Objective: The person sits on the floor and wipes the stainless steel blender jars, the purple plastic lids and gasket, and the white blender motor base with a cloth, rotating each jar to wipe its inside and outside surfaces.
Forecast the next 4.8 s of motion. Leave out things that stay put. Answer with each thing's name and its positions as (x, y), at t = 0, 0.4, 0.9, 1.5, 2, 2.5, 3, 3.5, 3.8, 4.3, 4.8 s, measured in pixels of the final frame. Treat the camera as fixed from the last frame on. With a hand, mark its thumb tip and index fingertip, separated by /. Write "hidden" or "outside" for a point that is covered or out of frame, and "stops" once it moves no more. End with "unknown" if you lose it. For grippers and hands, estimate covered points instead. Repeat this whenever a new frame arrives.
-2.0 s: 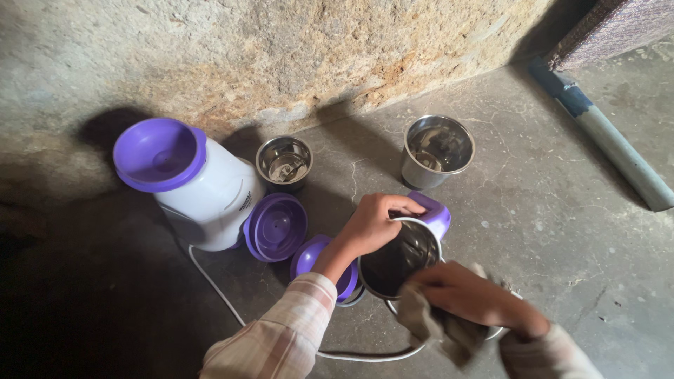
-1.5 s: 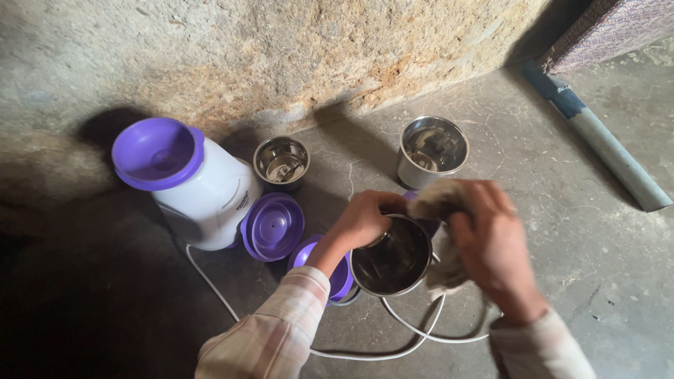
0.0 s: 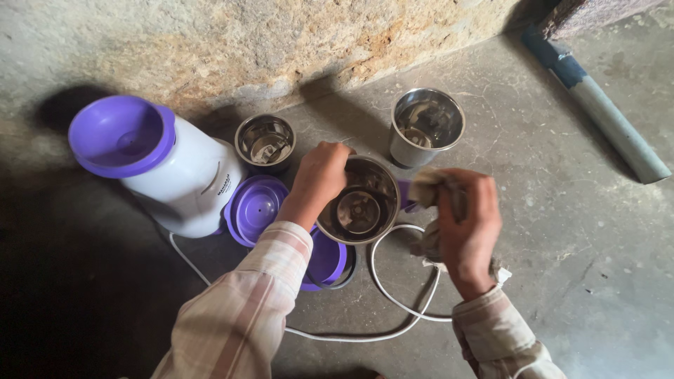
beige wiping cloth: (436, 211) (423, 206) (422, 236) (423, 225) (437, 237) (409, 217) (409, 217) (423, 227) (446, 239) (432, 215) (433, 224)
left hand: (337, 166)/(351, 156) (342, 162)/(353, 154) (351, 167)/(353, 150) (349, 170)/(351, 158) (349, 168)/(351, 156) (349, 169)/(351, 158) (354, 174)/(352, 165) (346, 171)/(354, 156) (353, 173)/(349, 157) stops
right hand: (443, 193)/(450, 177) (419, 201)/(425, 181) (425, 205)/(430, 195) (424, 203)/(430, 185) (453, 206)/(458, 190) (410, 170)/(411, 181) (412, 185)/(411, 176) (418, 231)/(412, 216) (461, 221)/(457, 216) (423, 199)/(432, 182) (413, 182)/(419, 178)

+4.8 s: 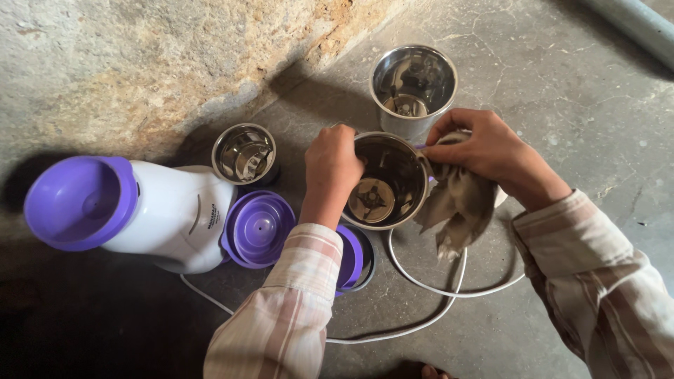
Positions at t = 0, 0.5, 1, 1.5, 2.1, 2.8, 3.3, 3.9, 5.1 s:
steel blender jar with purple handle: (382, 181) (385, 176) (386, 179) (380, 179) (384, 184) (384, 193) (389, 194) (371, 176) (374, 180)
beige wiping cloth: (461, 195) (450, 180) (488, 188) (425, 171) (442, 202) (421, 170) (446, 209) (403, 149) (423, 178)
left hand: (357, 156)/(353, 144) (358, 157)/(351, 147) (356, 156)/(352, 146) (355, 160)/(351, 149) (353, 175)/(349, 156) (348, 165)/(363, 128) (354, 189)/(347, 154) (334, 159)/(349, 120) (341, 164)/(349, 133)
right hand: (427, 154)/(432, 146) (423, 141)/(434, 134) (493, 128)/(499, 126) (407, 145)/(423, 134) (424, 164)/(436, 150) (395, 153)/(399, 139) (423, 169)/(434, 153) (390, 137)/(397, 126) (393, 137)/(398, 128)

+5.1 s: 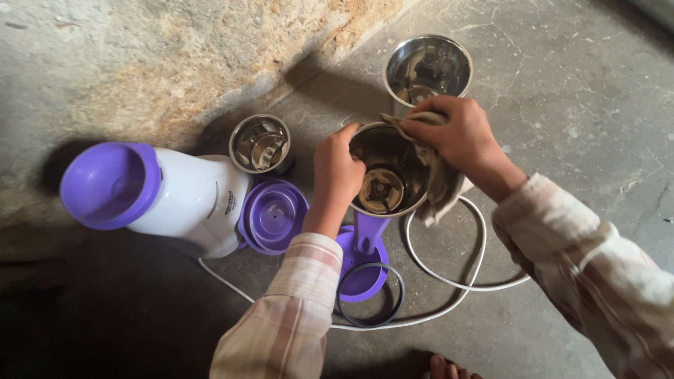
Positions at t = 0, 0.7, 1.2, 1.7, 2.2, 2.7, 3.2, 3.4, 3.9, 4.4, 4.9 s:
steel blender jar with purple handle: (386, 171) (386, 167) (387, 166) (386, 173) (388, 170) (384, 176) (396, 180) (399, 180) (402, 178) (423, 191) (417, 194)
beige wiping cloth: (437, 168) (440, 199) (454, 205) (423, 164) (416, 231) (438, 247) (518, 200) (524, 167) (394, 171) (437, 251) (458, 202)
left hand: (353, 154)/(361, 123) (355, 145)/(359, 120) (353, 144)/(356, 119) (353, 147)/(367, 123) (366, 144)/(370, 124) (363, 148)/(367, 125) (371, 142)/(397, 123) (376, 142)/(395, 125) (377, 144)/(395, 129) (405, 160)/(430, 144) (407, 164)/(429, 150)
right hand: (406, 127)/(412, 117) (432, 151)/(435, 149) (435, 154)/(435, 153) (396, 135)/(400, 129) (426, 185)/(423, 187) (432, 200)/(422, 206) (522, 157)/(529, 142) (549, 121)/(556, 114) (381, 236)/(385, 184) (380, 261)/(371, 222) (438, 245)/(421, 226)

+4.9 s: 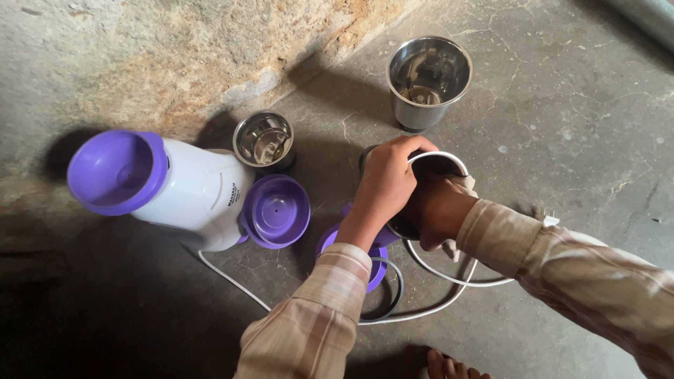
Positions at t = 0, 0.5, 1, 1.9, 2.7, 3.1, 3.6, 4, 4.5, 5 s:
steel blender jar with purple handle: (419, 189) (419, 197) (440, 173) (421, 195) (398, 196) (381, 190) (381, 186) (381, 188) (367, 188) (372, 208)
beige wiping cloth: (457, 200) (437, 211) (417, 247) (443, 256) (507, 197) (423, 172) (421, 187) (428, 218) (463, 218) (416, 173)
left hand: (410, 161)/(432, 147) (403, 164)/(432, 154) (412, 157)/(418, 110) (430, 171)/(422, 131) (397, 159)/(396, 135) (371, 146)/(379, 143) (370, 141)/(377, 139) (374, 143)/(380, 142) (347, 145)/(353, 136) (388, 176)/(389, 162)
right hand: (437, 241)/(421, 223) (414, 240)/(386, 205) (397, 217)/(391, 189) (410, 249)/(396, 226) (500, 215)/(483, 195) (413, 159)/(426, 136) (410, 162)/(424, 140) (423, 189)/(425, 186) (457, 180)/(461, 175) (392, 164)/(398, 146)

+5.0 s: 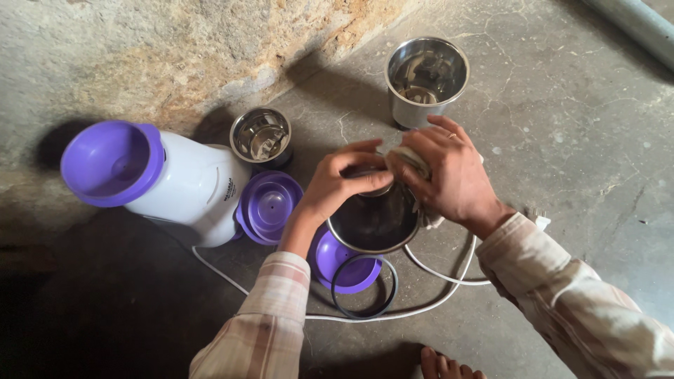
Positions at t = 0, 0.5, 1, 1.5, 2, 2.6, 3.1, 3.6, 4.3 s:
steel blender jar with purple handle: (373, 207) (377, 212) (375, 199) (375, 182) (381, 175) (376, 173) (372, 172) (364, 179) (356, 182)
beige wiping cloth: (416, 174) (436, 200) (445, 180) (482, 190) (445, 167) (462, 170) (450, 174) (451, 188) (406, 150)
left hand: (388, 176)/(389, 163) (406, 181)/(387, 168) (406, 169)/(360, 162) (408, 147)/(364, 134) (409, 143)/(368, 141) (403, 141)/(361, 136) (401, 143)/(364, 140) (394, 145)/(351, 129) (377, 145)/(353, 145)
right hand: (392, 165)/(398, 147) (418, 161)/(418, 164) (443, 141)/(431, 145) (502, 142)/(503, 138) (441, 149)/(443, 135) (460, 142)/(469, 131) (447, 151)/(443, 139) (454, 148)/(448, 135) (402, 143)/(400, 129)

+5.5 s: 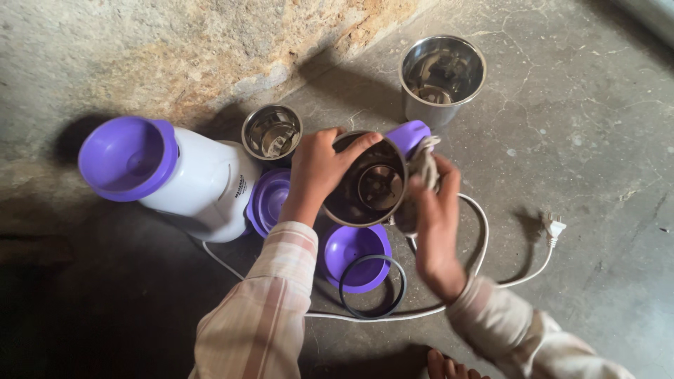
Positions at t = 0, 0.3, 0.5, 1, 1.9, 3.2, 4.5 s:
steel blender jar with purple handle: (363, 180) (344, 191) (350, 188) (359, 185) (381, 174) (406, 197) (401, 178)
beige wiping cloth: (418, 181) (413, 188) (412, 180) (421, 186) (418, 149) (447, 167) (523, 190)
left hand: (378, 139)/(351, 147) (346, 146)/(322, 141) (354, 147)/(337, 147) (353, 138)/(345, 143) (351, 152)/(371, 95) (371, 183)/(380, 143) (356, 171)/(376, 130)
right hand: (421, 181)/(427, 162) (399, 213)/(400, 166) (413, 197)/(404, 160) (421, 205)/(415, 162) (407, 142)/(413, 118) (420, 161)/(430, 140) (497, 170)/(518, 157)

